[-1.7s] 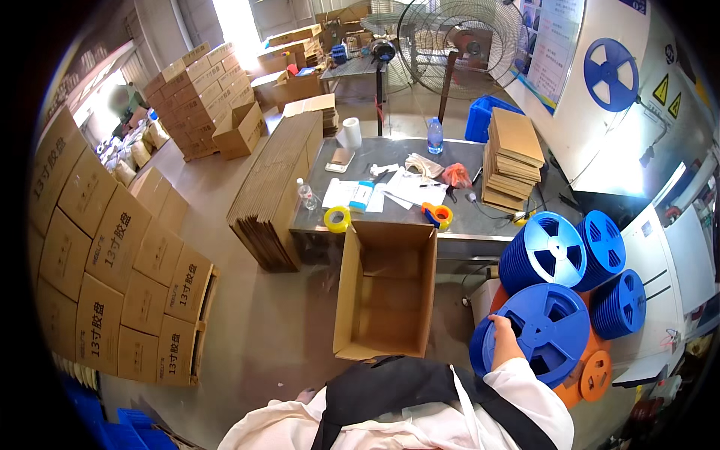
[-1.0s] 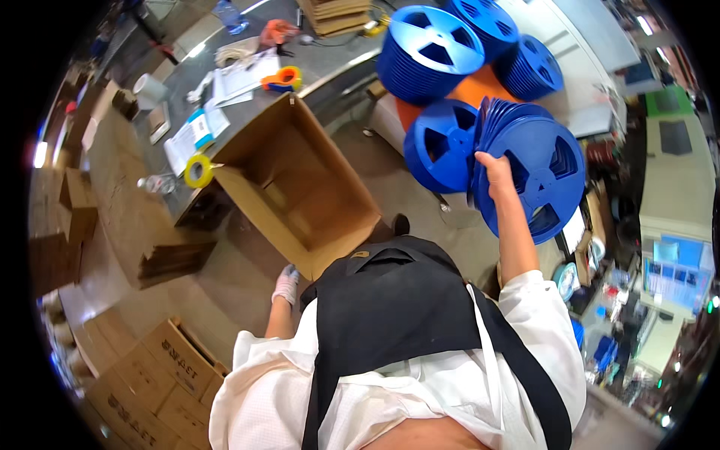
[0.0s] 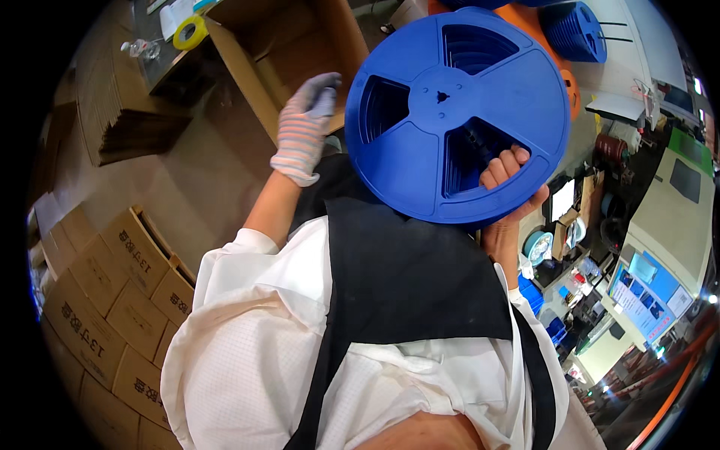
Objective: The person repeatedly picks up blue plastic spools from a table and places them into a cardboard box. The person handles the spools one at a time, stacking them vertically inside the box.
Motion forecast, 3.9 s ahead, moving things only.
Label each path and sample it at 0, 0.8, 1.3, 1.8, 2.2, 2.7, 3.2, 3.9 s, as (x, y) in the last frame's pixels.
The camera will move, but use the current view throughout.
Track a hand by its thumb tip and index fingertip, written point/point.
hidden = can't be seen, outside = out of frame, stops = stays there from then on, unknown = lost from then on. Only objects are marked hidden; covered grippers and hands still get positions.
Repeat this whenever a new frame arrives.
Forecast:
large stack of blue plastic spools: (450, 110) (464, 147) (480, 126) (455, 82) (442, 83) (443, 82) (437, 78) (429, 87)
small stack of blue plastic spools: hidden (284, 127) (204, 109) (397, 67) (267, 20) (225, 45) (245, 48) (271, 80)
left hand: (331, 91)/(336, 78) (264, 153)/(315, 99) (206, 137)/(246, 83) (396, 97)/(388, 60) (232, 47)/(300, 30) (203, 64)/(257, 39) (209, 73)/(261, 49) (259, 80)/(278, 81)
right hand: (548, 188)/(521, 159) (539, 220)/(517, 189) (555, 231)/(543, 211) (442, 136)/(419, 105) (501, 142)/(479, 114) (538, 197)/(519, 168) (546, 190)/(524, 160) (539, 189)/(515, 163)

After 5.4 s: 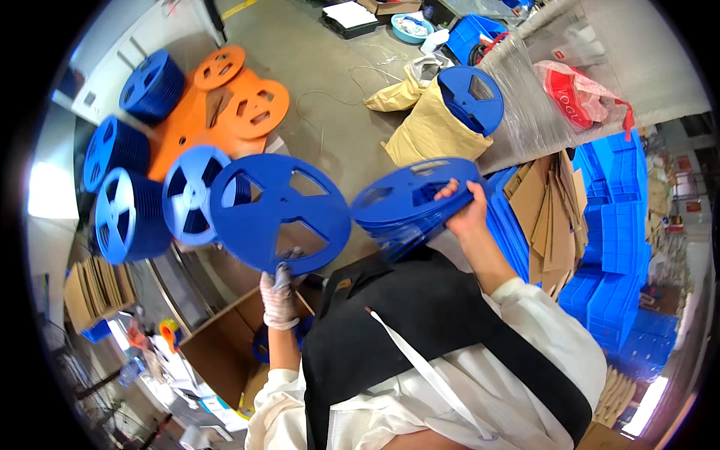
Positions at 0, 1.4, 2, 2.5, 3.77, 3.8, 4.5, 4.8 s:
large stack of blue plastic spools: (414, 202) (394, 171) (391, 204) (347, 208) (354, 218) (352, 221) (313, 237) (301, 213)
small stack of blue plastic spools: hidden hidden hidden (337, 422) (331, 354) (332, 356) (313, 407) (322, 424)
left hand: (283, 264)/(285, 251) (265, 272)/(264, 266) (374, 284)/(375, 263) (360, 374)/(349, 368) (359, 300)/(339, 293) (360, 301)/(340, 294) (335, 400)/(315, 391) (327, 384)/(311, 379)
right hand: (468, 181)/(454, 181) (487, 168)/(470, 177) (492, 115)/(475, 137) (387, 113)/(364, 138) (338, 107)/(312, 149) (332, 107)/(299, 156) (371, 146)/(357, 175) (411, 114)/(393, 141)

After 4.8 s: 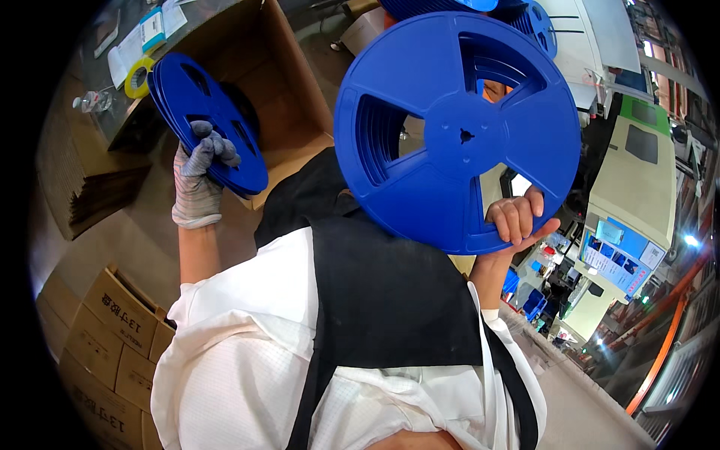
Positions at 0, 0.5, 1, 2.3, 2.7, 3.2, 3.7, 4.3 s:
large stack of blue plastic spools: (461, 135) (448, 109) (448, 110) (422, 141) (419, 146) (422, 133) (429, 118) (428, 121)
small stack of blue plastic spools: (209, 121) (282, 114) (391, 83) (277, 64) (272, 85) (264, 96) stops
left hand: (207, 146)/(208, 123) (286, 130)/(287, 105) (393, 159)/(392, 119) (197, 130)/(210, 104) (259, 97)/(262, 90) (237, 158)/(229, 156) (268, 106)/(270, 73) (426, 153)/(413, 131)
right hand: (560, 224)/(540, 213) (563, 185)/(536, 168) (428, 140)/(411, 112) (469, 175)/(450, 163) (444, 174)/(434, 163) (503, 182)/(468, 172) (537, 184)/(509, 179) (408, 159)/(403, 146)

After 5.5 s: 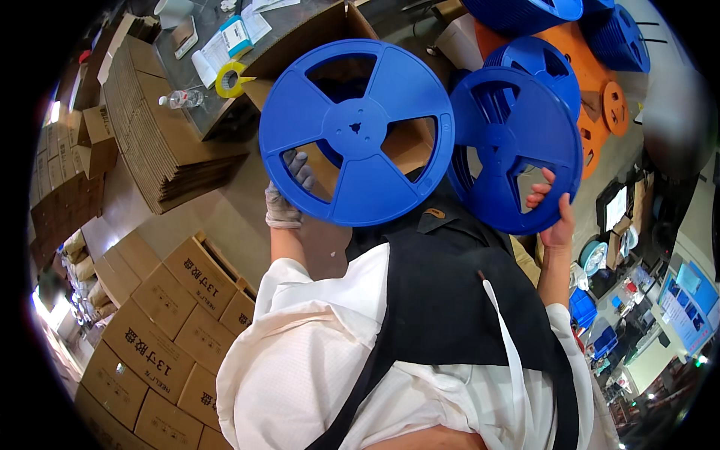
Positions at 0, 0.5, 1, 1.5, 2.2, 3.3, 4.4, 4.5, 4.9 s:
large stack of blue plastic spools: (509, 148) (530, 146) (503, 112) (501, 127) (525, 122) hidden hidden hidden hidden
small stack of blue plastic spools: (357, 129) (304, 114) (369, 93) (341, 119) (298, 121) (332, 156) (343, 121) stops
single blue plastic spool: hidden hidden hidden hidden (464, 100) (464, 100) (466, 98) (468, 100) (471, 151)
left hand: (278, 178)/(291, 150) (237, 167)/(252, 156) (373, 125)/(385, 110) (259, 159)/(273, 139) (231, 184)/(237, 163) (270, 191)/(279, 190) (348, 200)/(338, 195) (356, 198)/(345, 190) (384, 178)/(380, 169)
right hand: (569, 192)/(545, 170) (606, 217)/(589, 184) (566, 151)/(525, 116) (572, 181)/(555, 164) (603, 197)/(588, 172) (526, 164)/(505, 157) (481, 108)/(492, 95) (482, 109)/(492, 100) (494, 176)/(497, 175)

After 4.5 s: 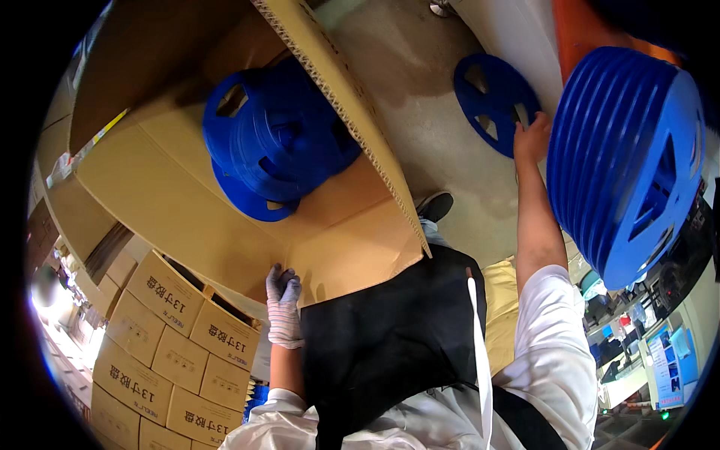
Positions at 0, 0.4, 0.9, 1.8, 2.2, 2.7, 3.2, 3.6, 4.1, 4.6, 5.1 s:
single blue plastic spool: (497, 103) (488, 252) outside hidden hidden hidden hidden hidden outside hidden outside
left hand: (292, 282)/(278, 265) (317, 299)/(312, 275) unknown
right hand: (518, 122)/(537, 112) (514, 277)/(520, 273) unknown

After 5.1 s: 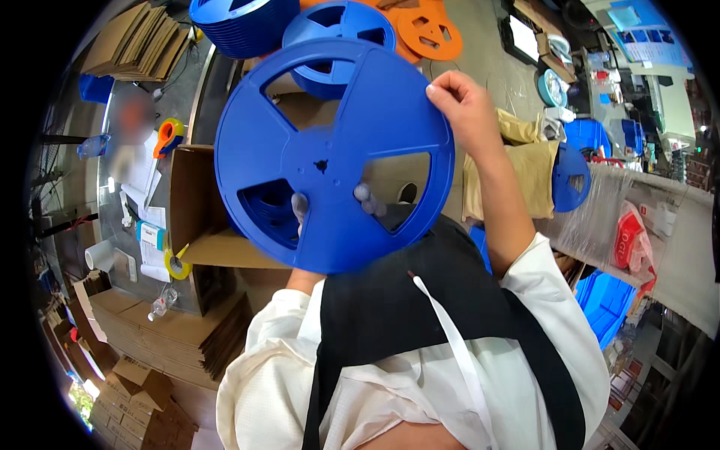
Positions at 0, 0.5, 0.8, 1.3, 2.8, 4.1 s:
single blue plastic spool: (327, 161) (487, 169) (536, 176) (580, 185) (524, 189) (564, 179)
right hand: (429, 91)/(432, 96) (535, 132)/(526, 137) (557, 167)/(555, 156) (597, 219)/(596, 215) (546, 180)/(538, 177) (570, 196)/(571, 194)

